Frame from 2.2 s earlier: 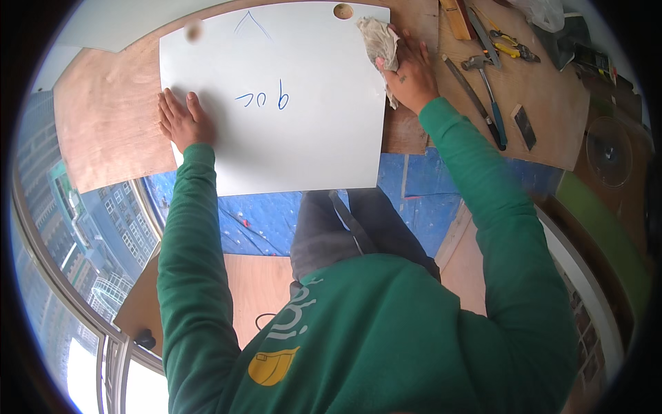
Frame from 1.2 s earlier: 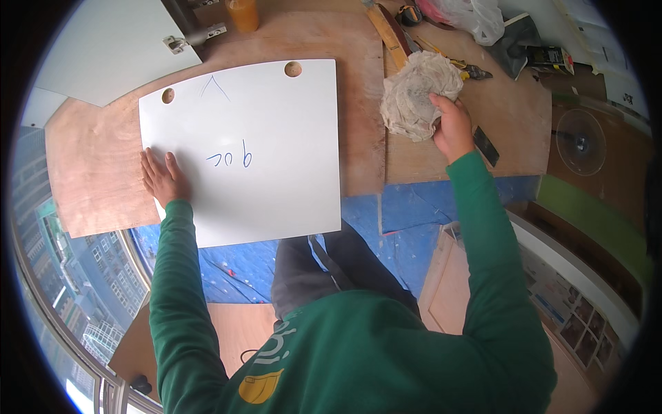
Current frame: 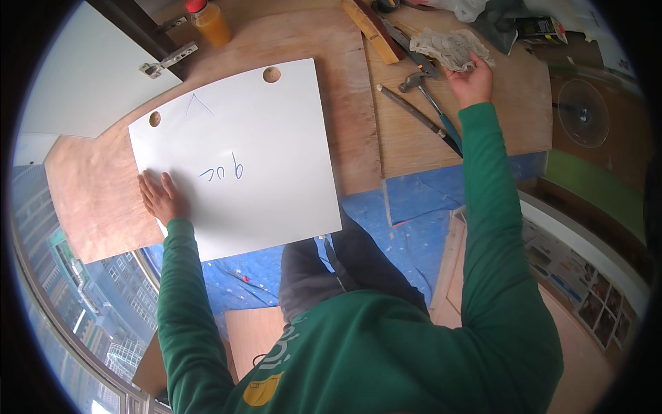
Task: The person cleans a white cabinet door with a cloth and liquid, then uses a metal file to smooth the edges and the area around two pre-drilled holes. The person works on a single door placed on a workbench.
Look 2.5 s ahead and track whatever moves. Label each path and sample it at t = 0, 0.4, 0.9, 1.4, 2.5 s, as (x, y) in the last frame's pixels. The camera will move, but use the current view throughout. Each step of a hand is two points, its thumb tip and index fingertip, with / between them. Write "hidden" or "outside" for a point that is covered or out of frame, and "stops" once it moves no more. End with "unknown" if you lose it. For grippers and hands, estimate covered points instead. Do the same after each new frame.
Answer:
crumpled beige cloth: (450, 49) (327, 21) (314, 31) hidden hidden
long metal file: (421, 118) (421, 118) (421, 118) (415, 117) (378, 279)
right hand: (468, 51)/(461, 45) (368, 6)/(361, 12) (452, 129)/(455, 130) (443, 139)/(444, 127) (384, 253)/(386, 257)

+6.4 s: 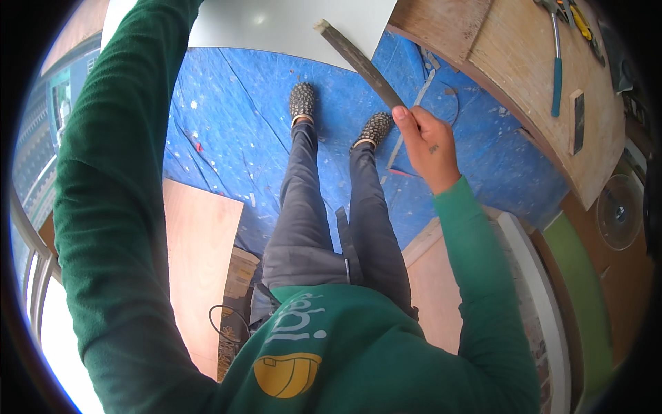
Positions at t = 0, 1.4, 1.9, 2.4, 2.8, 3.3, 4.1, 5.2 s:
white cabinet door: (271, 16) (271, 16) (271, 16) (271, 16) (271, 16) (271, 16) outside outside
long metal file: (381, 87) (379, 88) (379, 76) (469, 86) (499, 127) (393, 92) (374, 83) (373, 51)
right hand: (393, 104)/(408, 129) (395, 106)/(402, 130) (391, 95)/(399, 121) (464, 108)/(442, 109) (488, 146)/(472, 140) (408, 130)/(406, 146) (392, 110)/(401, 134) (387, 81)/(396, 109)

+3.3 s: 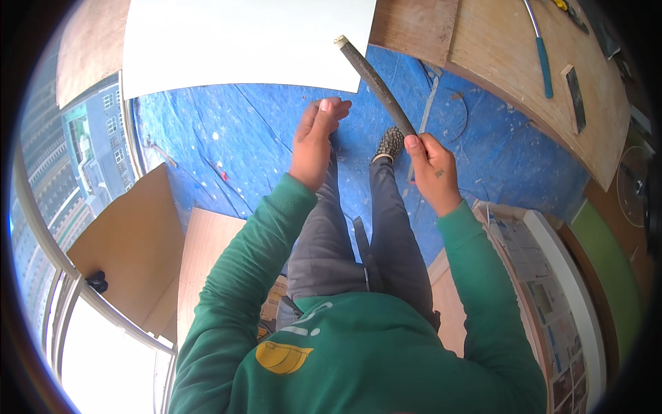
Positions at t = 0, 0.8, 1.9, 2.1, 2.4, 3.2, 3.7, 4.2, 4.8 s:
white cabinet door: (246, 29) (235, 38) (246, 5) outside outside outside (218, 11) (218, 19) (221, 25)
long metal file: (391, 105) (371, 100) (364, 70) (365, 65) (364, 97) (436, 90) (359, 128) (334, 138) (331, 103)
left hand: (325, 104)/(340, 103) (301, 86)/(341, 77) (296, 88)/(338, 80) (295, 87)/(338, 83) (294, 87)/(335, 82) (273, 113)/(292, 104) (263, 113)/(288, 103) (269, 116)/(290, 110) (263, 115)/(291, 104)
right hand: (408, 137)/(411, 153) (390, 121)/(403, 142) (381, 96)/(395, 120) (382, 93)/(395, 117) (382, 111)/(395, 135) (429, 130)/(427, 140) (375, 158)/(382, 175) (355, 162)/(368, 178) (349, 126)/(360, 147)

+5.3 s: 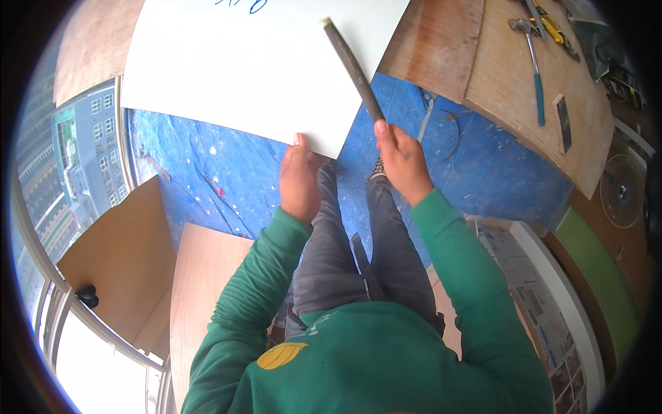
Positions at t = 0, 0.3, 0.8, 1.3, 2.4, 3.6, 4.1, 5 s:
white cabinet door: (257, 41) (255, 41) (254, 40) (254, 36) (241, 43) stops
long metal file: (365, 91) (364, 121) (375, 108) (413, 87) (342, 134) (317, 158) (321, 121) (326, 104)
left hand: (292, 136)/(317, 129) (292, 136)/(317, 129) (292, 136)/(317, 130) (311, 135)/(328, 131) (201, 165)/(216, 165) outside unknown
right hand: (377, 123)/(378, 146) (380, 140)/(379, 160) (387, 129)/(383, 156) (413, 117)/(401, 139) (361, 166)/(368, 173) (330, 179)/(335, 191) (336, 151)/(333, 169) (339, 132)/(330, 154)

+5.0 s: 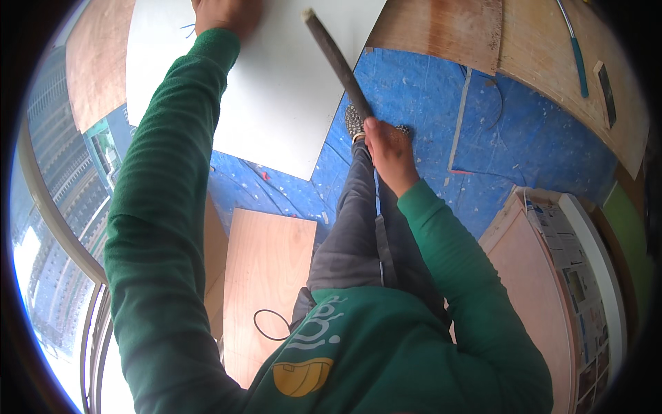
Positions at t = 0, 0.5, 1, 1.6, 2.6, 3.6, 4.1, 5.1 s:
white cabinet door: (248, 56) (248, 56) (248, 56) (248, 56) (248, 56) (248, 56) (248, 56) (224, 58)
long metal file: (352, 87) (371, 44) (356, 28) (352, 69) (343, 79) (358, 154) (434, 98) (421, 89)
right hand: (368, 116)/(364, 138) (379, 81)/(370, 105) (369, 69)/(365, 100) (369, 99)/(373, 129) (363, 111)/(366, 137) (371, 185)/(379, 193) (432, 150)/(433, 142) (424, 152)/(429, 121)

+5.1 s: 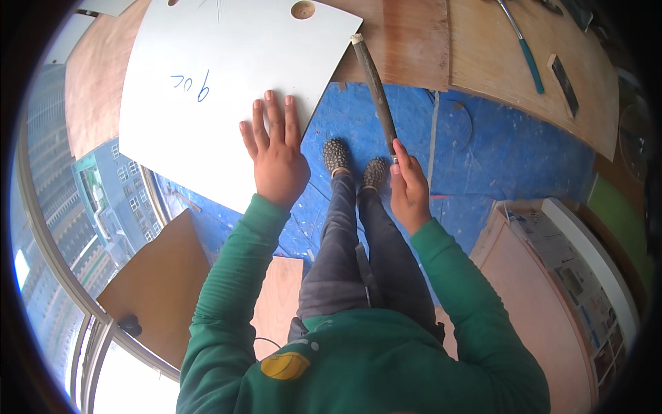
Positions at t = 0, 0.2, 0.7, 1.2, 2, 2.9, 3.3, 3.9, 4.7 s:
white cabinet door: (215, 91) (209, 105) (209, 109) (207, 111) hidden (207, 111) stops
long metal file: (384, 112) (380, 120) (348, 133) (315, 170) (302, 173) (304, 158) (315, 143) (343, 70) (342, 69)
left hand: (287, 151)/(287, 96) (263, 179)/(271, 131) (255, 184)/(263, 139) (257, 179)/(252, 131) unknown
right hand: (393, 169)/(393, 140) (393, 177)/(393, 150) (369, 181)/(370, 154) (329, 202)/(334, 200) (314, 198)/(318, 202) (316, 186)/(321, 191) (327, 165)/(328, 170) (348, 111)/(344, 126) (349, 110)/(349, 124)

